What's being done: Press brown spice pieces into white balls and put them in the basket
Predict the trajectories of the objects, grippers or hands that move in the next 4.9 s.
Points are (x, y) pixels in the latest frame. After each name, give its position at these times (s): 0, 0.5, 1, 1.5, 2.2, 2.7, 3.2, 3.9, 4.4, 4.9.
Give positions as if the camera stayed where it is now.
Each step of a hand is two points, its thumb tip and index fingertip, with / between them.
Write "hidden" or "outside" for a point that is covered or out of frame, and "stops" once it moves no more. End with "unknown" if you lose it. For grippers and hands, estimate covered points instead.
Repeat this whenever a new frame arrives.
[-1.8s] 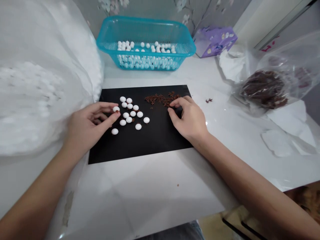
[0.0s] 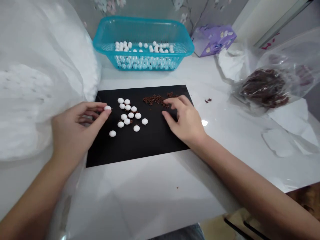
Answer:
white ball: (107, 108) (114, 114) stops
brown spice piece: hidden hidden hidden hidden (160, 114) (158, 113) (145, 127) (144, 131) (142, 133) hidden
right hand: (166, 113)/(164, 104) (170, 107)/(166, 109) (172, 106)/(168, 106) (167, 111)/(163, 111) (165, 114)/(163, 113) (161, 115)/(158, 115) (147, 124)/(150, 128) (145, 129)/(149, 134) (143, 135)/(150, 135) (142, 136)/(151, 137)

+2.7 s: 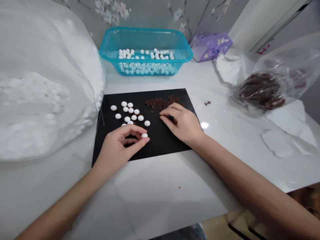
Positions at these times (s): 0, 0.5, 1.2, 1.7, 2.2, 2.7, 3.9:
white ball: (145, 135) (142, 131) (143, 133) (143, 135) (143, 138) (144, 136) (112, 118)
brown spice piece: (159, 115) (148, 128) (147, 131) (146, 133) hidden hidden hidden
left hand: (148, 139)/(145, 134) (146, 137)/(142, 128) (145, 138)/(143, 131) (145, 140)/(144, 134) (145, 143)/(145, 137) (145, 141)/(145, 124) (117, 121)/(113, 116)
right hand: (163, 117)/(160, 117) (150, 125)/(152, 129) (148, 130)/(151, 134) (146, 135)/(153, 136) (145, 137)/(153, 137) (149, 133)/(155, 132) (167, 116)/(165, 115)

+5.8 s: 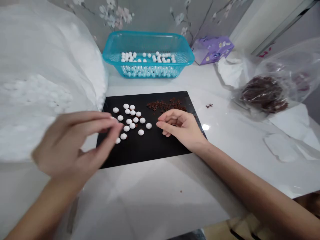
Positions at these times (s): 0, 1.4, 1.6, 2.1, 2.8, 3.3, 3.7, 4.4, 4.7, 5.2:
left hand: (119, 135)/(121, 127) (146, 140)/(145, 132) (146, 139)/(145, 132) (145, 139)/(145, 132) (146, 137)/(143, 134) (145, 138)/(144, 135) (144, 137)/(143, 127) (144, 138)/(146, 130) (145, 140)/(147, 129) (145, 142)/(149, 134)
right hand: (157, 124)/(160, 121) (153, 130)/(154, 133) (152, 132)/(154, 135) (152, 133)/(154, 136) (153, 131)/(155, 135) (153, 131)/(155, 135) (153, 132)/(155, 136) (151, 133)/(154, 136) (151, 134)/(153, 136) (151, 137)/(154, 138)

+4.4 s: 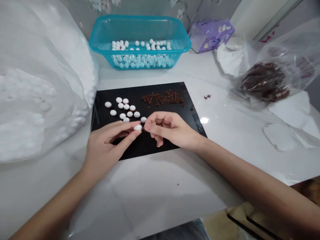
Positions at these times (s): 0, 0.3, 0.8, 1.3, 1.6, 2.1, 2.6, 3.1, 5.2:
white ball: (138, 127) (138, 129) (139, 132) (139, 134) (138, 132) (139, 134) (136, 126) (132, 123) (118, 131)
brown spice piece: (143, 128) (143, 128) (143, 132) hidden hidden hidden (135, 123) (132, 120) hidden
left hand: (138, 133)/(140, 125) (139, 135)/(140, 123) (139, 137)/(142, 129) (141, 137)/(143, 130) (140, 137)/(139, 128) (141, 137)/(142, 131) (133, 130)/(138, 120) (129, 124)/(137, 118) unknown
right hand: (143, 128)/(148, 130) (143, 128)/(147, 131) (144, 132)/(148, 133) (142, 135)/(147, 135) (142, 129)/(149, 134) (140, 135)/(148, 135) (145, 120)/(153, 132) (143, 124)/(151, 131) (175, 105)/(168, 104)

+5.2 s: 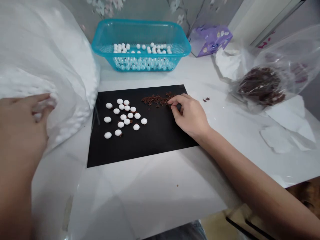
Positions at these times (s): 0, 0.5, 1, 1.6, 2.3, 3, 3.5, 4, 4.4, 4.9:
white ball: hidden hidden (114, 116) (136, 127) (135, 126) (139, 128) (140, 131) (139, 132) stops
brown spice piece: hidden hidden (151, 117) (153, 117) (149, 124) (145, 132) (144, 132) (144, 134) (143, 135) hidden
right hand: (175, 107)/(168, 106) (173, 107)/(169, 107) (153, 119)/(153, 120) (153, 118)/(153, 118) (161, 117)/(157, 115) (146, 133)/(145, 132) (145, 134)/(146, 132) (144, 134)/(146, 132) (144, 141)/(147, 133) (145, 138)/(149, 135)

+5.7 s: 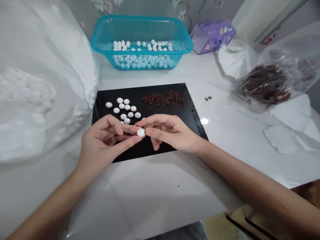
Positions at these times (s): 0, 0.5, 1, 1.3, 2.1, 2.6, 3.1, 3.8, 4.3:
white ball: (141, 133) (143, 138) (144, 140) (135, 137) (133, 137) (133, 137) (133, 137) hidden hidden
white ball: hidden hidden hidden hidden hidden hidden (118, 120) (142, 132) (143, 133)
left hand: (140, 138)/(121, 138) (141, 142)/(142, 136) (142, 144)/(144, 141) (132, 140)/(142, 129) unknown
right hand: (146, 134)/(137, 128) (148, 137)/(139, 131) (148, 141)/(150, 135) (160, 126)/(160, 121) (158, 131)/(158, 132) (158, 125)/(155, 128) (150, 125)/(149, 123) (154, 131)/(149, 124) (153, 132)/(145, 131)

